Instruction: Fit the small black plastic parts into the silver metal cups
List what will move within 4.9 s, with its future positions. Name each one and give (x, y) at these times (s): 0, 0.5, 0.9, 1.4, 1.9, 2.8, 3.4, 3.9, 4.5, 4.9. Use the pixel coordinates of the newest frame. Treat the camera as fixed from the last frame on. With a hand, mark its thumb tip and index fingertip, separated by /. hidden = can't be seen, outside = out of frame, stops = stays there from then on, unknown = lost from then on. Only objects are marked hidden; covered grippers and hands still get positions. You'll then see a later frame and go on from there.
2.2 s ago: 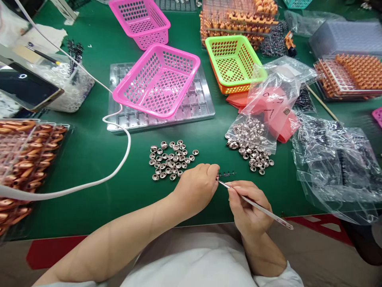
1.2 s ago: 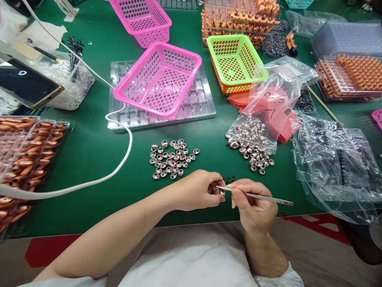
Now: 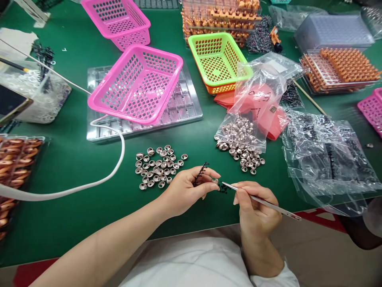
metal tweezers: (261, 201) (262, 202) (261, 202) (258, 203) (254, 205) (252, 205) (251, 204) (252, 204) (248, 207) (247, 210)
right hand: (239, 191)/(244, 192) (240, 191)/(244, 192) (240, 191)/(245, 192) (234, 193)/(240, 192) (229, 193)/(235, 191) (228, 192)/(232, 190) (227, 192)/(231, 190) (228, 191)/(231, 190) (224, 192)/(227, 191) (223, 192)/(226, 193)

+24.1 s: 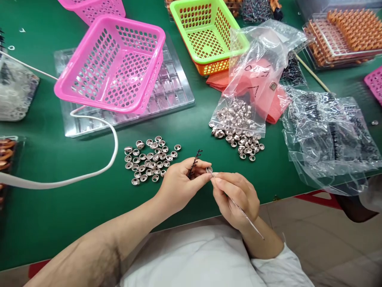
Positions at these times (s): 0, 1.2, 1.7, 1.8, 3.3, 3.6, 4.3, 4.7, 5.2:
metal tweezers: (236, 206) (243, 202) (246, 195) (246, 193) (251, 196) (250, 195) (246, 195) (253, 196) (252, 196)
left hand: (213, 174)/(211, 168) (220, 177)/(213, 168) (218, 177)/(213, 169) (217, 175)/(213, 169) (218, 177)/(216, 169) (218, 176)/(216, 169) (217, 174)/(214, 169) (216, 173)/(214, 167) (147, 155)/(149, 142)
right hand: (215, 184)/(214, 183) (217, 182)/(220, 183) (221, 181)/(221, 180) (221, 180)/(221, 179) (223, 181)/(225, 180) (222, 182)/(224, 180) (221, 180)/(220, 180) (225, 181)/(227, 179) (228, 187)/(232, 185)

